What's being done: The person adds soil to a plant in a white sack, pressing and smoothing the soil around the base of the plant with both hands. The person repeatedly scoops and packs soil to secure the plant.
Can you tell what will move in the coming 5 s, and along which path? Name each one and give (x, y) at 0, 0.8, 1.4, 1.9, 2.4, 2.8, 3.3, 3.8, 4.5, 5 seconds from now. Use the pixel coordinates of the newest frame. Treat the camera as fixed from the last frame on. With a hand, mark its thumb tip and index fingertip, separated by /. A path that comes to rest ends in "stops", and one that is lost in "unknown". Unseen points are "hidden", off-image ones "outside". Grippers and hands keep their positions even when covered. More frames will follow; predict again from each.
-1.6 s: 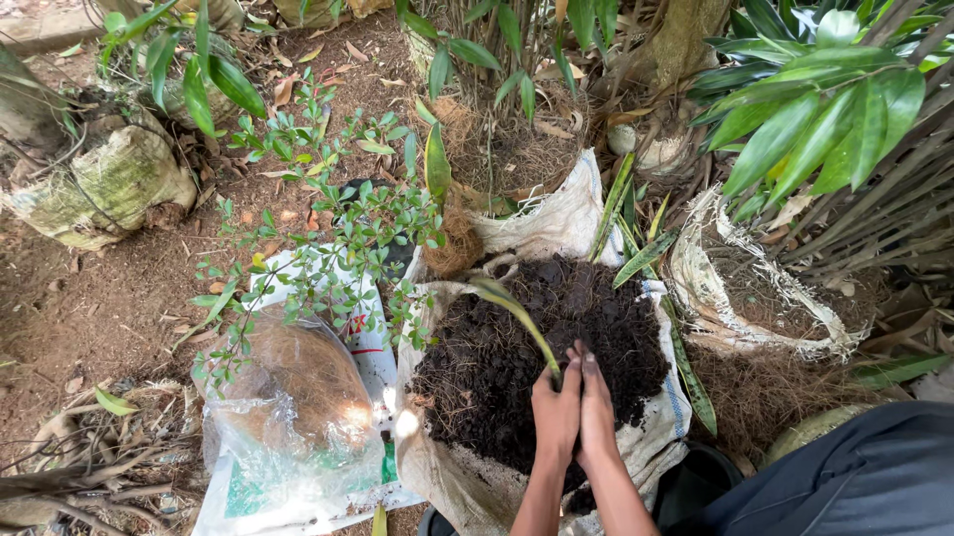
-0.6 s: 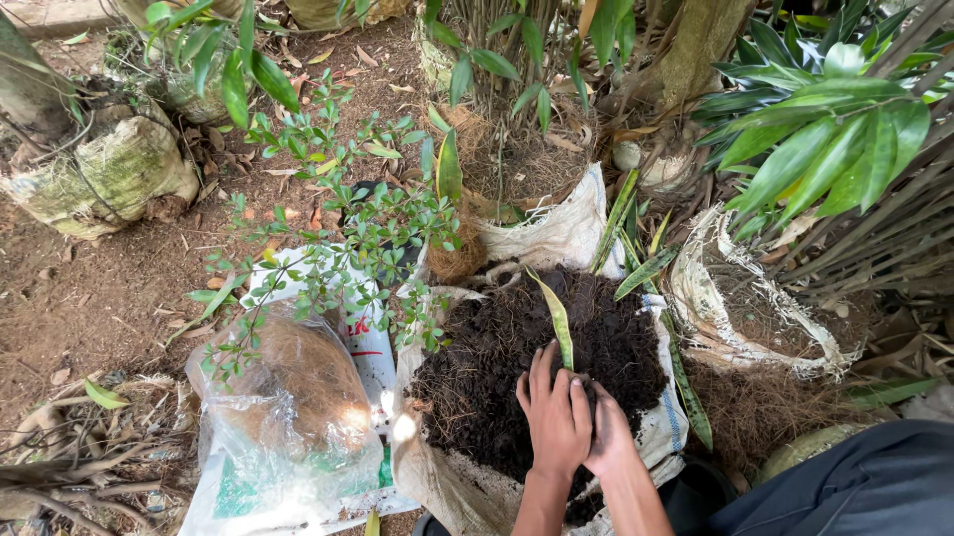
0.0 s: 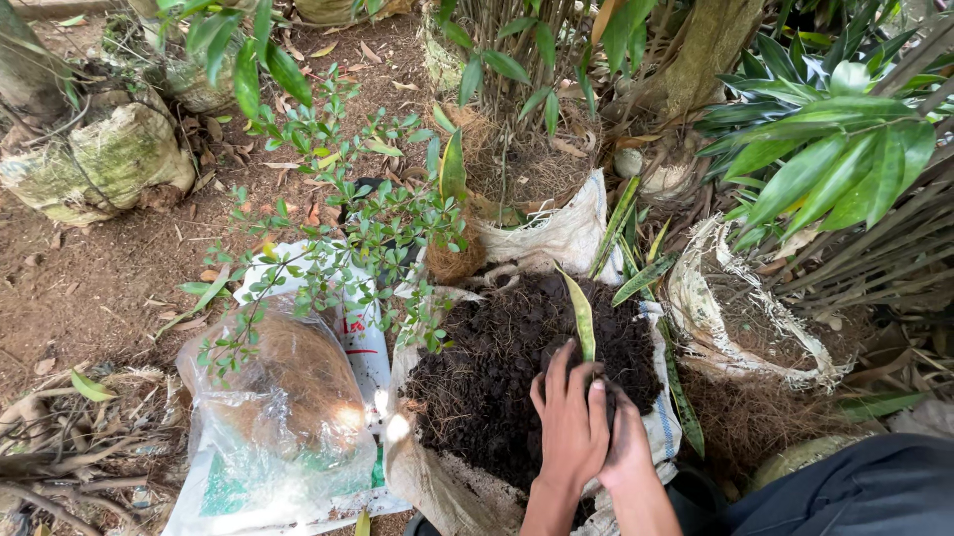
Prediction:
snake plant leaf with soil ball: (587, 341) (562, 386) (544, 398) (577, 351) (587, 377) (593, 379) (587, 375) (582, 381) (590, 371) (596, 375)
left hand: (595, 386)/(595, 367) (589, 401)/(599, 403) (565, 399)/(576, 412) (619, 406)/(611, 375) (606, 413)/(619, 403) (610, 420)/(625, 395) (539, 375)/(581, 373) (594, 395)/(606, 415) (575, 380)/(589, 386) (603, 392)/(613, 402)
right hand: (610, 385)/(591, 380) (607, 404)/(623, 376) (598, 387)/(577, 386) (600, 431)/(601, 386) (610, 410)/(586, 405) (615, 411)/(586, 402) (605, 397)/(595, 374) (635, 402)/(641, 382) (623, 383)/(604, 365) (635, 387)/(625, 367)

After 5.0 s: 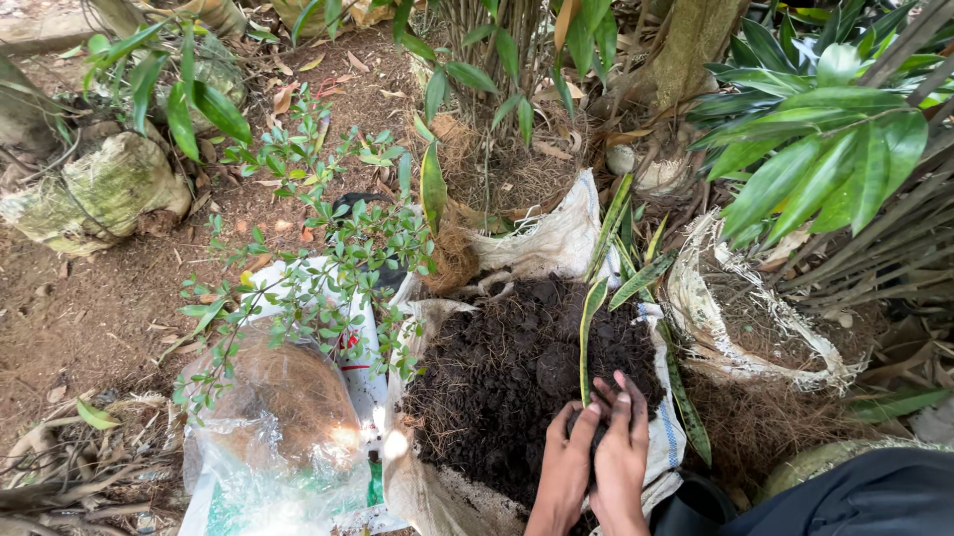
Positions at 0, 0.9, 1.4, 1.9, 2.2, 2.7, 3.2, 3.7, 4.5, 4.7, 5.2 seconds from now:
snake plant leaf with soil ball: (584, 387) (584, 387) (489, 353) (463, 354) (472, 354) (484, 352) (510, 372) (494, 384) (538, 366) (541, 370) (536, 373)
left hand: (590, 406)/(604, 414) (591, 412)/(599, 414) (497, 370)/(517, 369) (474, 365)/(492, 364) (479, 365)/(498, 365) (487, 365)/(509, 367) (482, 366)/(522, 378) (466, 381)/(502, 385) (538, 381)/(545, 396) (548, 382)/(552, 392) (546, 387)/(553, 393)
right hand: (625, 398)/(616, 377) (615, 400)/(592, 385) (616, 403)/(611, 401) (537, 519)/(561, 460) (538, 522)/(557, 471) (550, 508)/(550, 483) (561, 446)/(557, 442) (593, 413)/(589, 422) (559, 410)/(562, 386) (560, 420)/(561, 394) (547, 419)/(566, 384)

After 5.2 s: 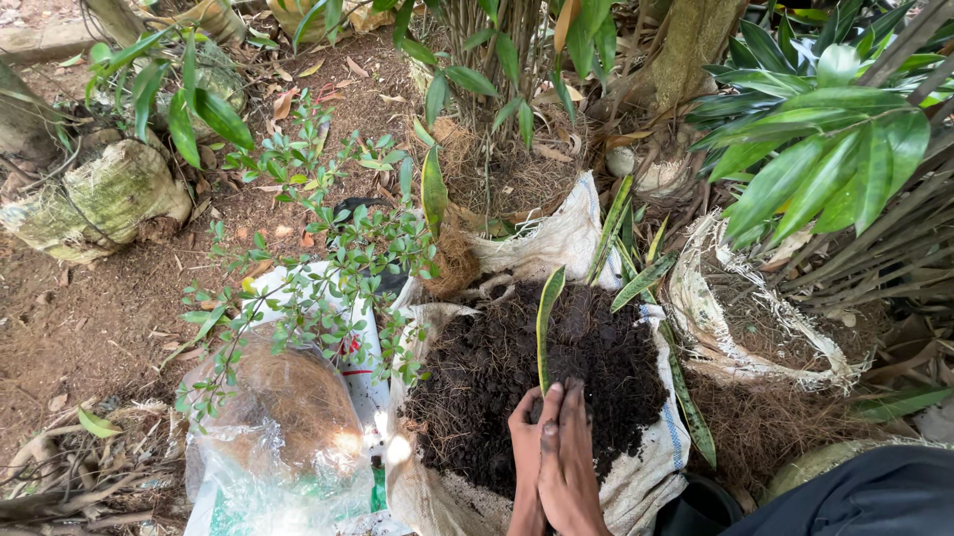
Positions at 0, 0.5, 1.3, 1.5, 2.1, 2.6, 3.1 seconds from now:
snake plant leaf with soil ball: (544, 375) (510, 362) (495, 360) (493, 361) (482, 363) (488, 357) (506, 359)
left hand: (555, 389)/(561, 395) (512, 374)/(532, 376) (503, 370)/(523, 376) (502, 369)/(520, 375) (486, 367)/(504, 369) (498, 363)/(510, 368) (516, 363)/(528, 372)
right hand: (556, 422)/(575, 386) (612, 392)/(608, 375) (557, 423)/(558, 411) (562, 420)/(560, 413) (568, 439)/(565, 435) (565, 429)/(558, 427) (564, 433)/(553, 432)

